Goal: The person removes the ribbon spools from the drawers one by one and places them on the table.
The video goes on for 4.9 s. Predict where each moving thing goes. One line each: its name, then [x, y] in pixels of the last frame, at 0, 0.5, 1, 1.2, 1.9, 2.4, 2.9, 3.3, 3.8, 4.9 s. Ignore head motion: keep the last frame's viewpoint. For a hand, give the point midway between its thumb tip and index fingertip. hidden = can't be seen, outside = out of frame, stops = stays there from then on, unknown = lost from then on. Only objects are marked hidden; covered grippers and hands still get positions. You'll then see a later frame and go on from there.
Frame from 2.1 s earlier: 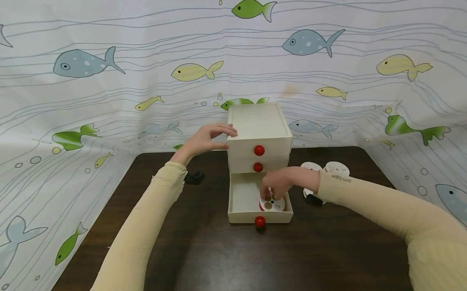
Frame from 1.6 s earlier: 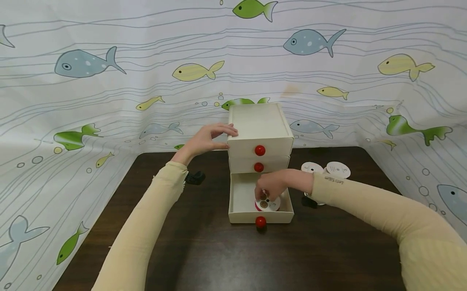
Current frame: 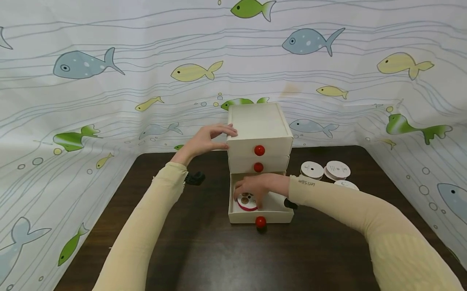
white spool of red ribbon: [247, 200] [248, 200] [250, 197] [253, 197] [261, 188] [287, 179] [308, 184] [320, 197] [325, 207] [328, 219]
right hand: [243, 207] [243, 205] [245, 203] [246, 203] [253, 194] [279, 184] [298, 188] [312, 199] [319, 210] [320, 224]

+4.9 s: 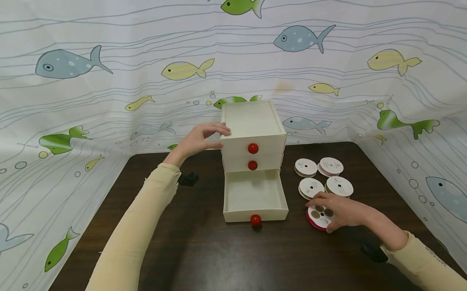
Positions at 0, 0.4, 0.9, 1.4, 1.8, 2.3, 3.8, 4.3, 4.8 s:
cream drawer with red knob: [255, 210] [255, 210] [255, 210] [255, 210] [255, 210] [255, 210] [255, 208] [255, 202] [255, 192]
right hand: [314, 221] [315, 217] [316, 212] [309, 206] [292, 207] [270, 216] [254, 222] [253, 213] [254, 203]

